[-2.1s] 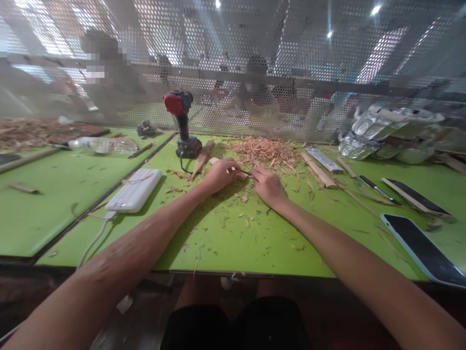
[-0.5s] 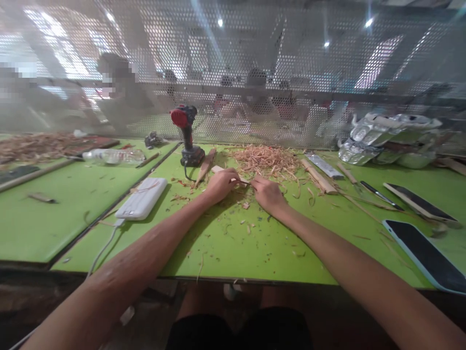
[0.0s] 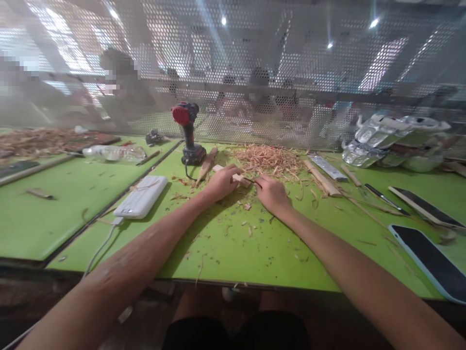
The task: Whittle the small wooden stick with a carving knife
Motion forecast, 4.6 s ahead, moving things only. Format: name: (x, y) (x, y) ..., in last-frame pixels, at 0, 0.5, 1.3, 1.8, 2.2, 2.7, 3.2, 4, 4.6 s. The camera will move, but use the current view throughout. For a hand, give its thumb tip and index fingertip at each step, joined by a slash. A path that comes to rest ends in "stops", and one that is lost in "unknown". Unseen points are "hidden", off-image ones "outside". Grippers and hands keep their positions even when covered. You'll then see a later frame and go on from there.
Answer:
small thin wooden stick: (238, 178) (240, 179) (242, 180) (241, 179) (246, 180) (251, 182) (251, 182) (241, 177) (243, 180)
left hand: (234, 180)/(244, 175) (246, 182)/(248, 184) (239, 180)/(241, 180) (241, 179)/(242, 179) (248, 183)/(248, 183) (248, 182)/(249, 182) (249, 181)/(249, 180) (245, 179)/(245, 178) (244, 182)/(244, 182)
right hand: (258, 183)/(254, 185) (263, 180)/(259, 184) (264, 183)/(256, 182) (260, 180)/(255, 178) (251, 178)/(251, 179) (250, 180)/(250, 180) (250, 181)/(250, 178) (255, 179)/(252, 175) (256, 181)/(251, 183)

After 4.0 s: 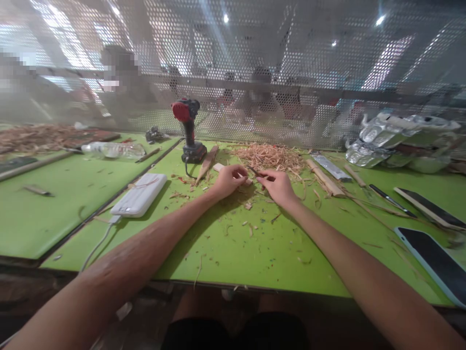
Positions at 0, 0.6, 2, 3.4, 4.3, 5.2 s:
dark-handled carving knife: (258, 173) (257, 180) (256, 180) (254, 182) (255, 183) (263, 176)
right hand: (256, 177)/(253, 174) (257, 179)/(252, 182) (256, 180)/(252, 181) (258, 183)/(253, 184) (257, 184)/(252, 184) (262, 179)/(257, 178)

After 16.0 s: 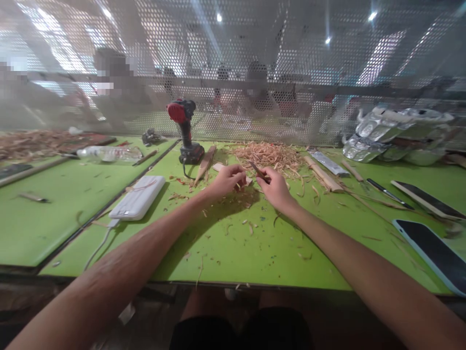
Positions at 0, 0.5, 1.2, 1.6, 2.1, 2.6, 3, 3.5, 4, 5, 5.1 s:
dark-handled carving knife: (261, 173) (263, 175) (262, 175) (261, 171) (254, 175) (253, 175) (252, 175) (253, 177) (261, 171) (271, 169) (276, 167)
left hand: (247, 174)/(244, 179) (237, 180)/(239, 179) (243, 180)/(240, 182) (246, 178)/(247, 174) (246, 172)/(244, 169) (245, 174)/(244, 169) (245, 176)/(243, 170) (244, 175)/(239, 165) (246, 174)/(238, 167) stops
right hand: (254, 175)/(254, 178) (261, 178)/(258, 176) (259, 177)/(258, 176) (257, 171)/(254, 178) (252, 176)/(247, 173) (253, 175)/(247, 174) (254, 176)/(249, 177) (254, 178)/(249, 178) (261, 170)/(256, 172) (265, 168)/(261, 170) (267, 166)/(263, 168)

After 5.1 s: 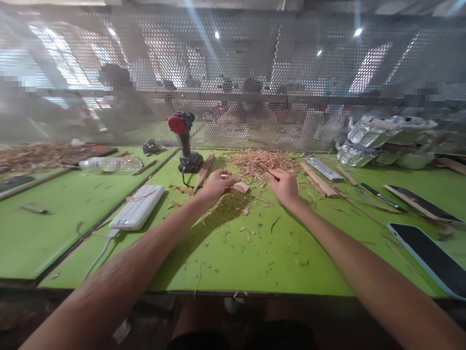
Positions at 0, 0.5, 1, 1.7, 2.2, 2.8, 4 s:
dark-handled carving knife: (272, 174) (253, 181) (254, 178) (252, 182) (253, 182) (253, 180) (264, 177)
right hand: (263, 173)/(260, 175) (251, 183)/(246, 184) (255, 179)/(251, 182) (252, 183)/(247, 184) (252, 183)/(248, 186) (253, 180)/(248, 184) (263, 176)/(258, 181)

